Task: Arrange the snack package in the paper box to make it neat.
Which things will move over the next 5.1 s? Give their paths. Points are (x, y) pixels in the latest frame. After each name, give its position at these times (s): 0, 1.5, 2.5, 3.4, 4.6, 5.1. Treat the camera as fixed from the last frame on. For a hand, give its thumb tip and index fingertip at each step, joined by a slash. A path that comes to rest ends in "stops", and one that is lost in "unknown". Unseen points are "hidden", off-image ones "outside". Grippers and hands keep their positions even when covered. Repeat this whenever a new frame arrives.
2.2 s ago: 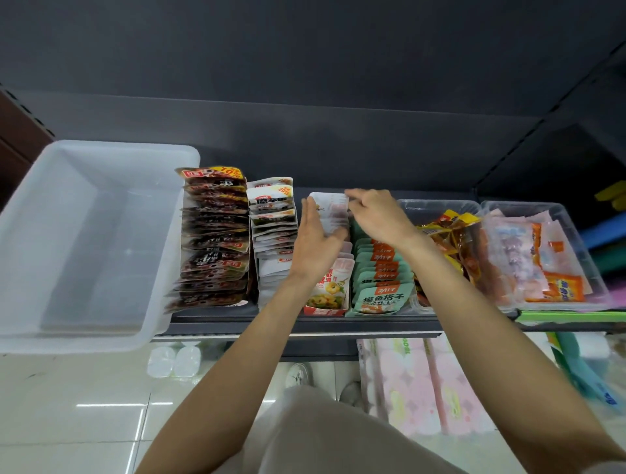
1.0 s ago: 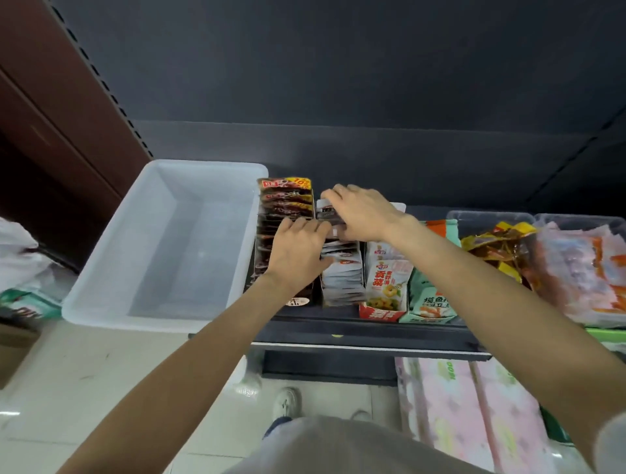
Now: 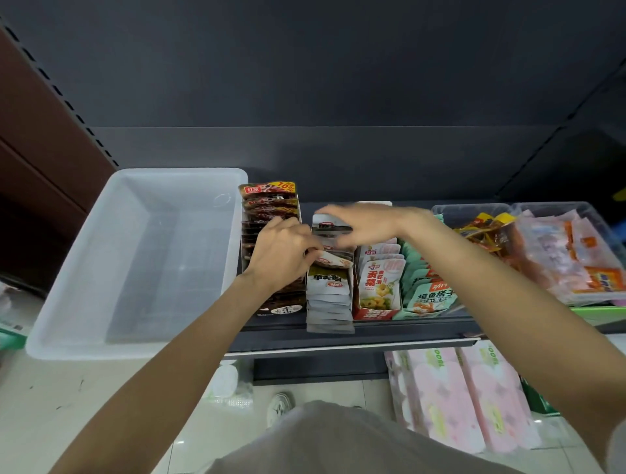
bunch of white and yellow snack packets: (331, 269) (336, 273) (335, 263) (328, 256) (336, 256) (335, 258)
left hand: (317, 254)/(318, 250) (330, 252)/(328, 249) (327, 264)/(341, 251) (326, 294)/(337, 289) (320, 269)/(313, 244) (326, 269)/(329, 244)
right hand: (331, 244)/(316, 210) (338, 256)/(328, 213) (339, 262)/(326, 205) (334, 271)/(335, 261) (341, 285)/(361, 250) (331, 278)/(357, 235)

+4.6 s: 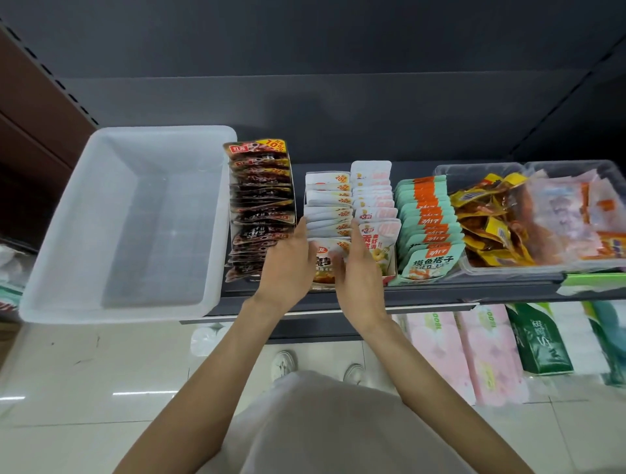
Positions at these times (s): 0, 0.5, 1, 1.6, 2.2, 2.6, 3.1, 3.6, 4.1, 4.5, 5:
bunch of white and yellow snack packets: (328, 221) (326, 223) (324, 234) (324, 233) (323, 230) (322, 231) (323, 229) stops
left hand: (311, 234)/(304, 208) (317, 234)/(321, 207) (304, 212)/(305, 191) (309, 219)/(309, 210) (299, 194)/(299, 181) (310, 183)/(300, 170) (292, 183)/(296, 164) (308, 236)/(297, 218) (312, 236)/(310, 225) (302, 239)/(294, 223) (308, 259)/(296, 235)
right hand: (333, 251)/(355, 214) (322, 244)/(350, 198) (336, 191)/(323, 161) (319, 206)/(329, 190) (348, 158)/(336, 139) (331, 198)/(341, 175) (347, 189)/(346, 161) (324, 238)/(351, 199) (322, 257)/(351, 214) (334, 255)/(356, 244) (333, 256)/(343, 228)

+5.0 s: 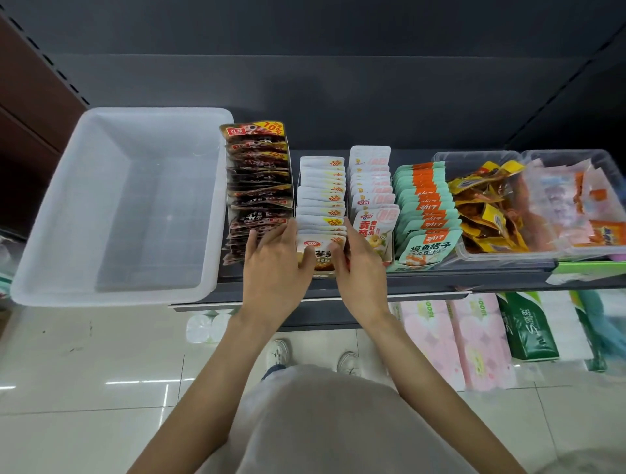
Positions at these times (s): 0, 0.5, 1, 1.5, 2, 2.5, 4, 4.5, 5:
bunch of dark brown snack packets: (258, 192) (258, 192) (258, 192) (258, 192) (258, 192) (258, 192) (258, 192) (263, 204) (262, 205)
left hand: (307, 243)/(295, 219) (344, 209)/(323, 185) (341, 213)/(323, 191) (353, 211)/(309, 170) (354, 212)/(306, 168) (354, 202)/(306, 161) (241, 197)/(246, 180) (242, 201)/(239, 172) (247, 157)/(249, 155)
right hand: (332, 241)/(342, 214) (333, 237)/(348, 205) (340, 224)/(351, 192) (321, 163)/(315, 161) (325, 152)/(322, 166) (328, 143)/(327, 161) (306, 184)/(290, 163) (267, 145)/(263, 137) (243, 136)/(253, 150)

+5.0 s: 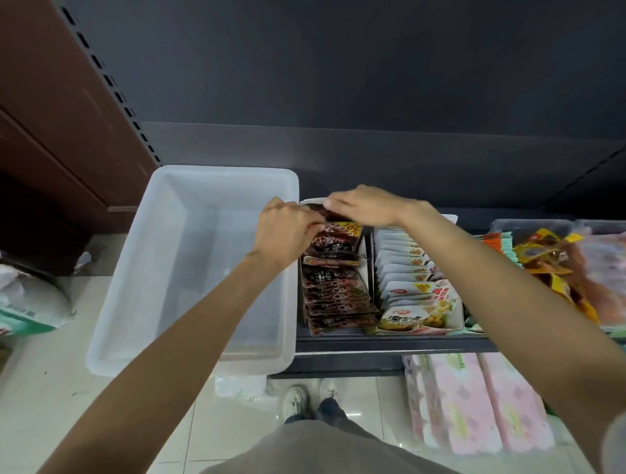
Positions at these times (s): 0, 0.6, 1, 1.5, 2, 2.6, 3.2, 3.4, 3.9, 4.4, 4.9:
left hand: (325, 223)/(325, 220) (330, 296)/(344, 245) (330, 285)/(336, 244) (331, 237)/(327, 217) (327, 234)/(326, 227) (324, 282)/(314, 259) (312, 274)/(306, 248) (307, 267)/(300, 242) (330, 250)/(306, 222) (319, 229)/(304, 200) (351, 294)/(333, 239)
right hand: (324, 204)/(325, 214) (334, 214)/(318, 202) (333, 220)/(318, 208) (346, 289)/(336, 254) (343, 274)/(334, 250) (344, 277)/(365, 235) (350, 288)/(356, 243) (342, 280)/(351, 231) (335, 236)/(350, 201) (345, 203)/(339, 188) (323, 203)/(325, 206)

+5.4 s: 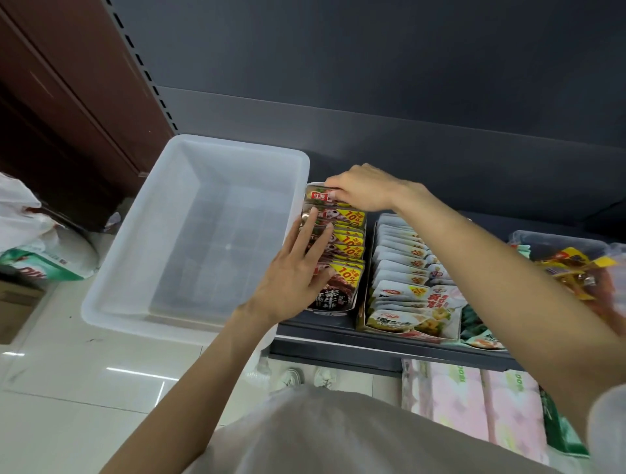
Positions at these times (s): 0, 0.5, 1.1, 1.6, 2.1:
left hand: (338, 267)/(330, 222) (316, 212)/(308, 183) (324, 201)/(317, 181) (319, 203)/(317, 189) (298, 234)/(300, 209)
right hand: (329, 191)/(335, 201) (352, 224)/(363, 187) (353, 223)/(375, 193) (351, 225)/(371, 195) (347, 279)/(370, 237)

